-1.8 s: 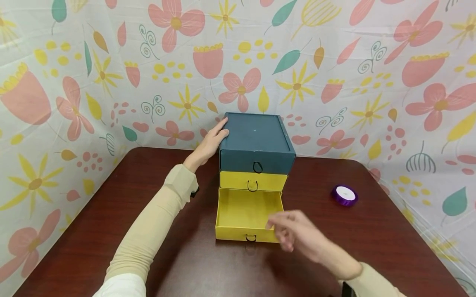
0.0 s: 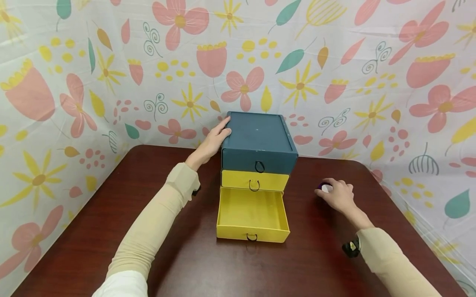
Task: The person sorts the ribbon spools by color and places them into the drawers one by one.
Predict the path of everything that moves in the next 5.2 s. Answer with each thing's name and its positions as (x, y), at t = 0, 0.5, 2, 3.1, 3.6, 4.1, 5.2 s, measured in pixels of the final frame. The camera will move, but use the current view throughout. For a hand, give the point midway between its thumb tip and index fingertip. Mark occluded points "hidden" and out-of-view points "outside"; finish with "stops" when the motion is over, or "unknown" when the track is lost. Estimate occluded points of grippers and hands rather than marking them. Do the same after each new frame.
purple ribbon spool: (328, 191) (313, 194) (255, 207) (253, 214) (253, 214) (253, 208) (253, 192)
yellow drawer with black loop handle: (252, 215) (252, 215) (252, 215) (252, 215) (253, 216) (253, 210) (252, 197)
right hand: (327, 185) (312, 186) (255, 205) (253, 242) (253, 241) (254, 233) (254, 209)

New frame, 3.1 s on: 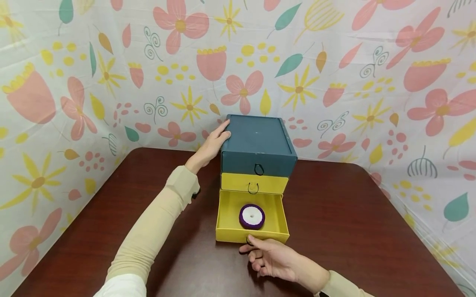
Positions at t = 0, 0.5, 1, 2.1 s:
purple ribbon spool: (252, 217) (252, 217) (252, 210) (253, 195)
yellow drawer with black loop handle: (252, 219) (253, 218) (252, 213) (252, 200)
right hand: (253, 244) (253, 243) (253, 235) (253, 212)

